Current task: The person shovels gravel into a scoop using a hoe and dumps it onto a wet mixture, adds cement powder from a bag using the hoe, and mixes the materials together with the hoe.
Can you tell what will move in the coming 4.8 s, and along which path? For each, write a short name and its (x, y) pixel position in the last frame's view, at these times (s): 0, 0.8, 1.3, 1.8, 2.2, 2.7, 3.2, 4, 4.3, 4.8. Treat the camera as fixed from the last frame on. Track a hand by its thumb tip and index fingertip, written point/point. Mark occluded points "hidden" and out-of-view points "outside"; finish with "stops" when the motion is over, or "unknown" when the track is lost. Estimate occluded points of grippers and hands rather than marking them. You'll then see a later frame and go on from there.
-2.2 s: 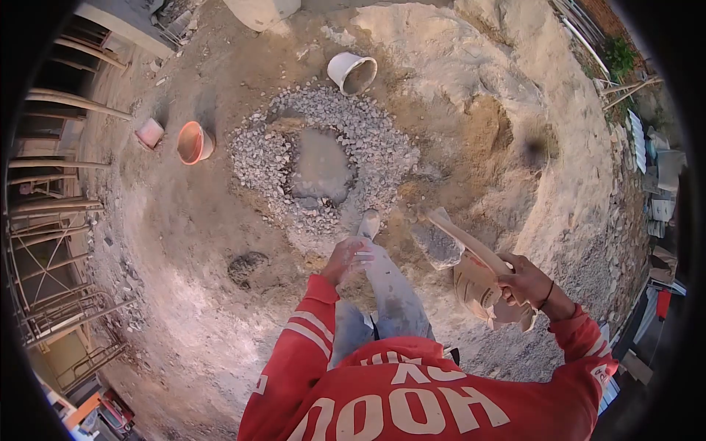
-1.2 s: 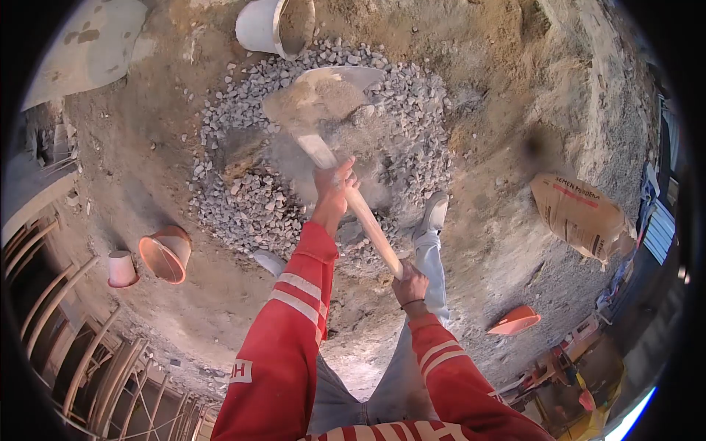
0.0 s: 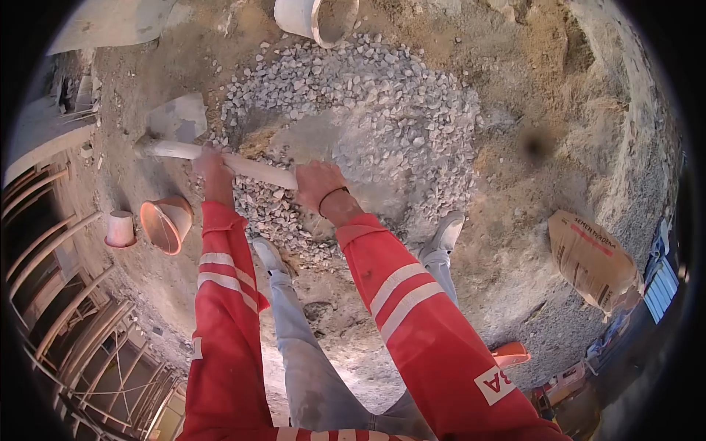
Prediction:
wooden-handled hoe: (210, 157) (221, 236) (295, 191) (360, 141) (325, 211) (274, 270) (353, 240) (340, 228) (335, 234) (397, 131)
left hand: (218, 140)/(216, 139) (223, 229)/(226, 226) (319, 190)/(316, 191) (369, 142)/(356, 136) (340, 226)/(331, 222) (277, 252)/(278, 253) (378, 283)/(373, 276) (299, 316)/(292, 315) (284, 339)/(280, 333) (376, 223)/(369, 233)
right hand: (304, 193)/(302, 181) (257, 210)/(257, 210) (395, 266)/(394, 249) (346, 245)/(353, 237) (330, 326)/(338, 317) (338, 308)/(339, 302) (384, 324)/(392, 314) (336, 236)/(342, 239) (305, 267)/(313, 265) (383, 141)/(399, 139)

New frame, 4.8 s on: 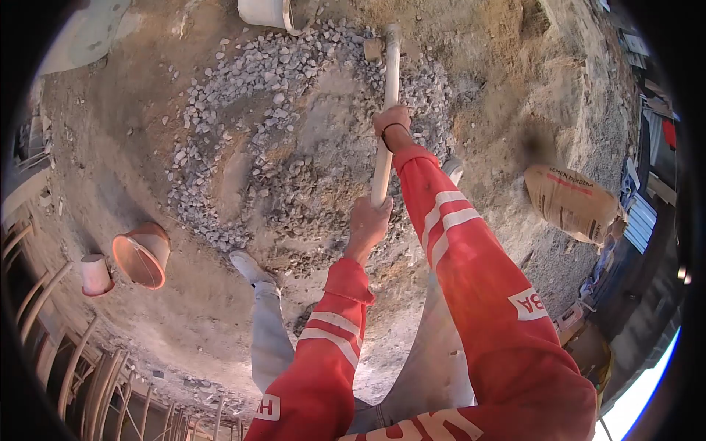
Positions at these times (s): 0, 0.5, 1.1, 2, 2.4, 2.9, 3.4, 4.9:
wooden-handled hoe: (390, 105) (350, 218) (454, 89) (326, 227) (490, 151) (338, 256) (271, 200) (218, 242)
left hand: (388, 197)/(382, 209) (327, 345)/(318, 343) (466, 134)/(466, 143) (289, 352)/(282, 350) (460, 241)/(453, 244) (328, 356)/(316, 350) (291, 205)/(286, 211) (245, 237)/(236, 242)
right hand: (375, 117)/(388, 114) (324, 258)/(330, 259) (434, 100)/(442, 102) (295, 262)/(299, 266) (465, 170)/(471, 172) (326, 273)/(331, 272) (311, 310)/(323, 291) (286, 318)/(293, 302)

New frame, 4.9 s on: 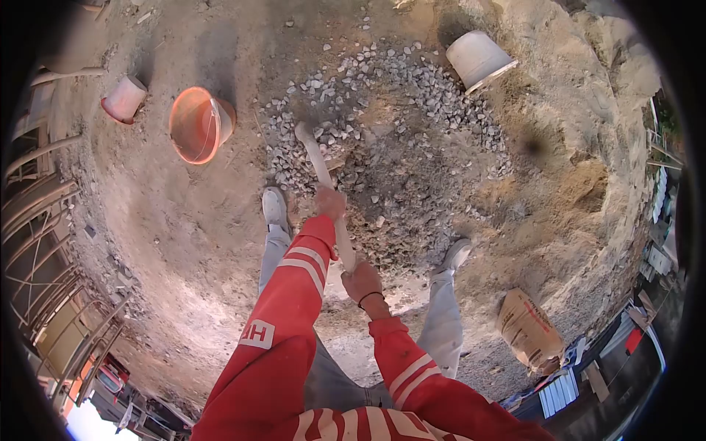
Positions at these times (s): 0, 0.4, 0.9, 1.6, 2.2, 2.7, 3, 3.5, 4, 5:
wooden-handled hoe: (324, 180) (379, 247) (291, 182) (332, 228) (337, 259) (259, 224) (341, 248) (423, 292) (408, 114) (408, 261)
left hand: (341, 193)/(325, 190) (387, 239)/(386, 240) (305, 172)/(300, 177) (347, 232)/(335, 228) (347, 250)/(345, 253) (270, 215)/(266, 218) (353, 238)/(346, 242) (416, 272)/(412, 276) (412, 86)/(407, 85) (412, 247)/(409, 249)
right hand: (347, 276)/(357, 268) (419, 348)/(425, 337) (365, 288)/(368, 273) (353, 309)/(362, 299) (427, 335)/(430, 328) (313, 288)/(316, 275) (369, 323)/(376, 314) (489, 323)/(491, 314) (423, 239)/(428, 219) (438, 362)/(441, 354)

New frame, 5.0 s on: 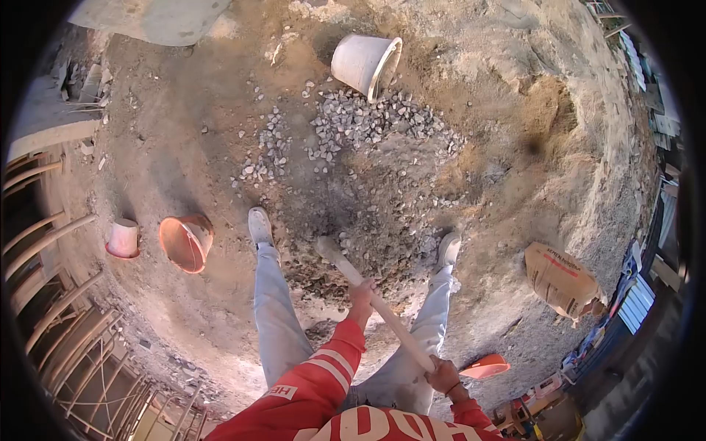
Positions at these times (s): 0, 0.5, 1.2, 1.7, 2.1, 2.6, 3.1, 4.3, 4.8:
wooden-handled hoe: (366, 292) (261, 158) (324, 245) (296, 245) (294, 200) (298, 118) (350, 207) (434, 157) (372, 292)
left hand: (371, 277)/(369, 279) (271, 148)/(264, 151) (339, 247)/(334, 249) (303, 229)/(298, 234) (296, 188)/(291, 193) (304, 110)/(297, 112) (358, 204)/(354, 205) (425, 229)/(419, 235) (300, 367)/(291, 357)
right hand: (425, 369)/(428, 361) (317, 245)/(317, 229) (359, 332)/(363, 325) (389, 309)/(389, 301) (320, 276)/(322, 269) (347, 195)/(349, 181) (372, 298)/(378, 287) (425, 150)/(426, 155) (354, 292)/(354, 297)

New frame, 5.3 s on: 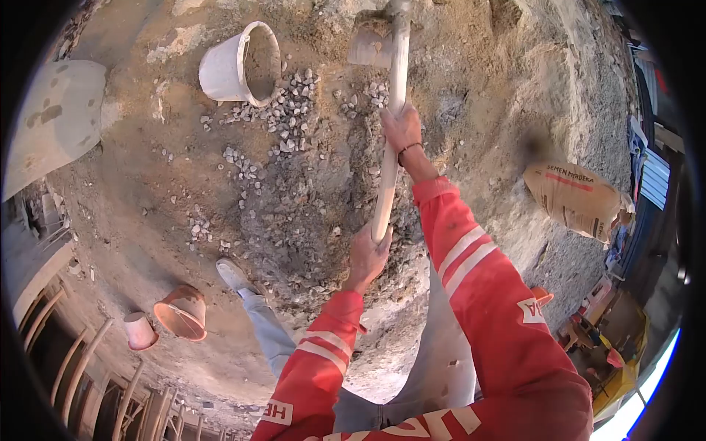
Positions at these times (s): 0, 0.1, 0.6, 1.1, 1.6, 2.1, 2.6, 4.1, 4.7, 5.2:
wooden-handled hoe: (395, 105) (396, 96) (369, 232) (348, 337) (315, 86) (305, 224) (340, 338) (235, 118) (310, 296) (289, 261)
left hand: (390, 233)/(381, 233) (407, 192)/(397, 200) (375, 327)/(372, 334) (296, 423)/(294, 414) (326, 172)/(319, 182) (324, 325)/(321, 331) (291, 423)/(282, 420) (255, 203)/(257, 213) (299, 396)/(290, 387) (280, 379)/(267, 367)
right hand: (380, 113)/(388, 114) (384, 95)/(392, 96) (363, 229)/(371, 228) (325, 346)/(339, 339) (310, 87)/(320, 87) (304, 232)/(315, 226) (312, 355)/(321, 354) (241, 119)/(257, 110) (303, 308)/(312, 306) (264, 294)/(274, 289)

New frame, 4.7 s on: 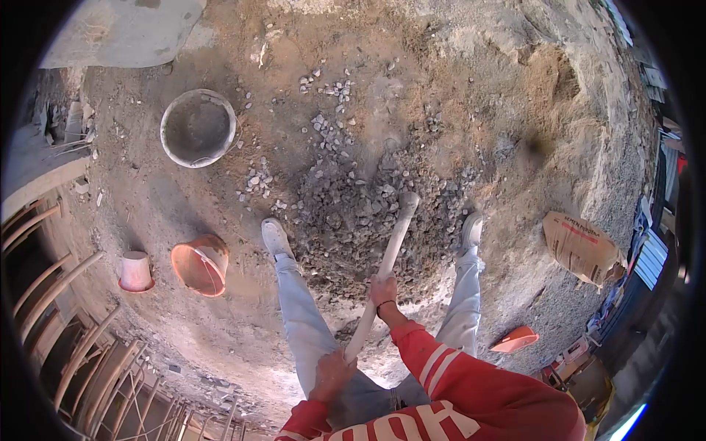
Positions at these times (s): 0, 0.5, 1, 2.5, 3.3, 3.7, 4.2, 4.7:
wooden-handled hoe: (387, 265) (398, 224) (339, 134) (376, 321) (419, 327) (456, 315) (429, 367) (419, 340)
left hand: (356, 361)/(344, 352) (343, 340)/(331, 327) (338, 220)/(325, 214) (420, 332)/(405, 330) (422, 353)/(420, 350) (454, 313)/(451, 306) (423, 353)/(419, 353) (462, 356)/(456, 355)
right hand: (371, 276)/(378, 277) (372, 247)/(381, 244) (330, 134)/(335, 143) (346, 409)/(356, 397) (354, 390)/(359, 384) (410, 347)/(410, 343) (395, 433)/(393, 432) (380, 383)/(385, 376)

